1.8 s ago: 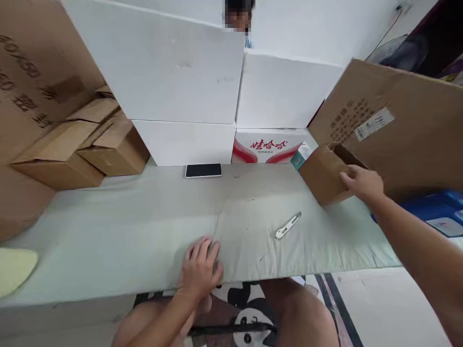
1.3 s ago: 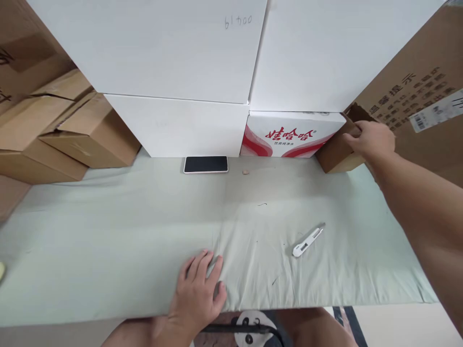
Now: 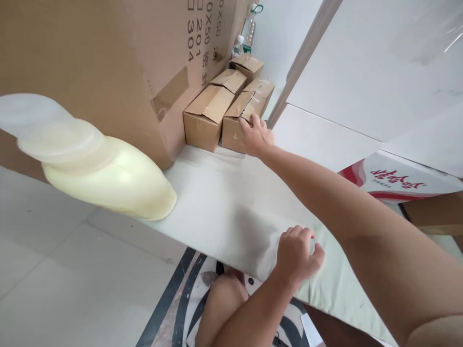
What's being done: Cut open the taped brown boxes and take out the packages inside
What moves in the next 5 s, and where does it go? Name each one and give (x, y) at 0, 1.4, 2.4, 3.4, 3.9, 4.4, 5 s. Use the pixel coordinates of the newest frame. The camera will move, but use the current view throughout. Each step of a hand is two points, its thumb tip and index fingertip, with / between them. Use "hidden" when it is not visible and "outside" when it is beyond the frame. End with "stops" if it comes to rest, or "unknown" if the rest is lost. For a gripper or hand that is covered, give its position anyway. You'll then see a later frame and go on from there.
long taped brown box: (247, 114) (374, 284) (435, 305) outside outside outside outside
white utility knife: (401, 278) (401, 278) outside hidden hidden hidden outside
left hand: (316, 248)/(316, 243) (349, 256)/(353, 239) (378, 267)/(361, 243) (410, 294)/(382, 262) (409, 292)/(381, 262) (438, 303)/(398, 270) (427, 292)/(405, 283)
right hand: (235, 138)/(238, 121) (396, 285)/(390, 267) outside unknown

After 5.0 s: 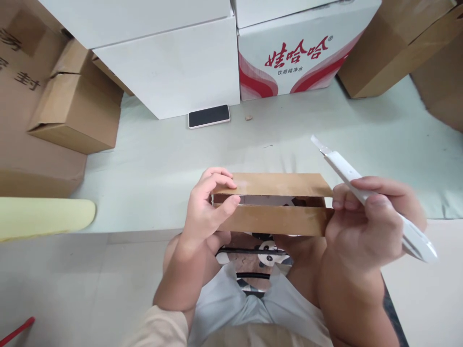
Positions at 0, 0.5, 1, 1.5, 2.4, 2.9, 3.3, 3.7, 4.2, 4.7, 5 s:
long taped brown box: (273, 203) (275, 203) (272, 203) (271, 204) (271, 204) (271, 204) (272, 200) (265, 193) (269, 205) (263, 202) (248, 212)
white utility knife: (375, 200) (367, 198) (364, 200) (363, 201) (363, 203) (363, 204) (411, 196) (314, 162) stops
left hand: (241, 192)/(234, 192) (257, 197)/(239, 193) (246, 197)/(238, 194) (234, 196)/(237, 195) (241, 210)/(244, 203) (238, 210)/(242, 206) (203, 203)/(229, 193) (210, 181)/(225, 182) (211, 201)/(232, 209) (188, 195)/(201, 207) (184, 205)/(209, 212)
right hand: (361, 195)/(350, 189) (353, 191)/(342, 186) (351, 194)/(342, 186) (352, 195)/(344, 188) (352, 195)/(342, 188) (349, 193)/(339, 187) (378, 186)/(377, 176) (311, 179)/(310, 168) (343, 201)/(311, 208) unknown

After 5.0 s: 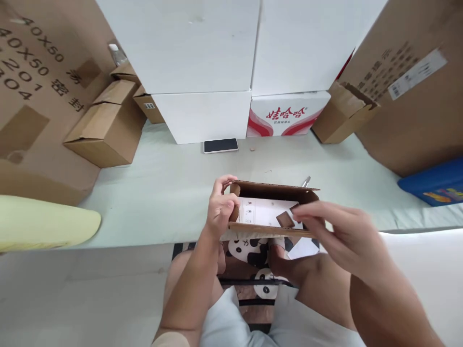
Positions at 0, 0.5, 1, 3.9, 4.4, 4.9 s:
long taped brown box: (272, 209) (270, 214) (301, 182) (294, 157) stops
white package with chocolate pictures: (266, 213) (268, 213) (301, 171) (214, 138) (293, 156) (345, 167)
left hand: (230, 201)/(236, 214) (213, 218)/(240, 220) (198, 212)/(227, 202) (211, 145)/(209, 147) (210, 196)/(217, 194) (229, 210)/(230, 200)
right hand: (304, 215)/(291, 216) (284, 228)/(272, 200) (304, 187)/(301, 163) (230, 134)/(234, 144) unknown

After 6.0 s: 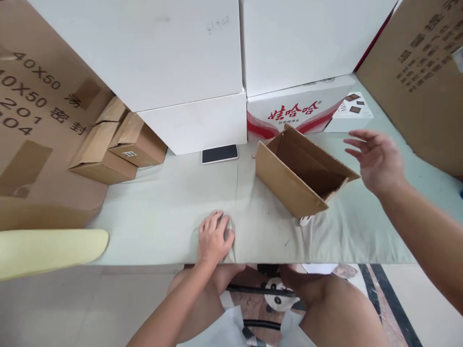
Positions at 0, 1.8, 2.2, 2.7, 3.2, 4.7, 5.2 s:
white utility knife: hidden (312, 212) (312, 212) (312, 212) (312, 212) (304, 197) (347, 187)
taped brown box with small label: (138, 142) (138, 142) (138, 142) (138, 142) (140, 138) (242, 203) (249, 209)
left hand: (227, 229)/(228, 218) (225, 230)/(227, 218) (228, 231)/(229, 219) (206, 210)/(203, 197) (146, 151)/(129, 144) (208, 214)/(210, 210) (211, 219)/(214, 203)
right hand: (356, 144)/(343, 133) (374, 112)/(374, 105) (288, 192)/(284, 181) (245, 239)/(242, 226) (244, 240)/(241, 228) (297, 203)/(303, 191) (331, 188)/(339, 170)

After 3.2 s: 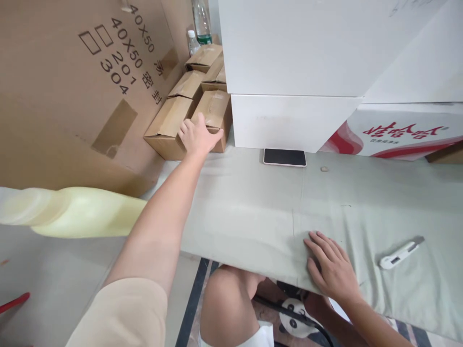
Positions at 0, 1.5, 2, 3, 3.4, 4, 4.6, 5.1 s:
white utility knife: (401, 254) (389, 229) outside outside outside outside outside outside
taped brown box with small label: (213, 118) (335, 220) (340, 229) (343, 242) (345, 242) (342, 240) (337, 237) (339, 238)
left hand: (219, 133)/(204, 122) (301, 223)/(295, 217) (292, 227)/(302, 210) (299, 241)/(298, 232) stops
right hand: (309, 257)/(304, 242) (376, 234)/(383, 221) outside (415, 279)/(433, 277) (431, 270)/(420, 274) (414, 263)/(405, 266) (414, 258)/(400, 267) (440, 259)/(419, 267)

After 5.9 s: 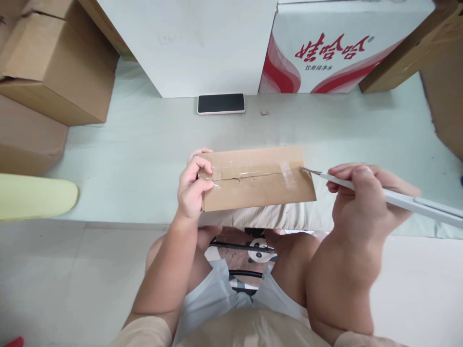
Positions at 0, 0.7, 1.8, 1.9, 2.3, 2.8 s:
white utility knife: (387, 196) (371, 165) (375, 176) (369, 177) (374, 180) (327, 160)
left hand: (211, 186)/(205, 177) (210, 186)/(204, 177) (213, 186)/(209, 177) (213, 186)/(209, 177) (213, 183)/(206, 165) (204, 171)/(202, 159)
right hand: (346, 172)/(333, 180) (332, 144)/(325, 169) (334, 161)/(325, 175) (331, 161)/(320, 175) (369, 159)/(351, 166) (326, 170)/(322, 167)

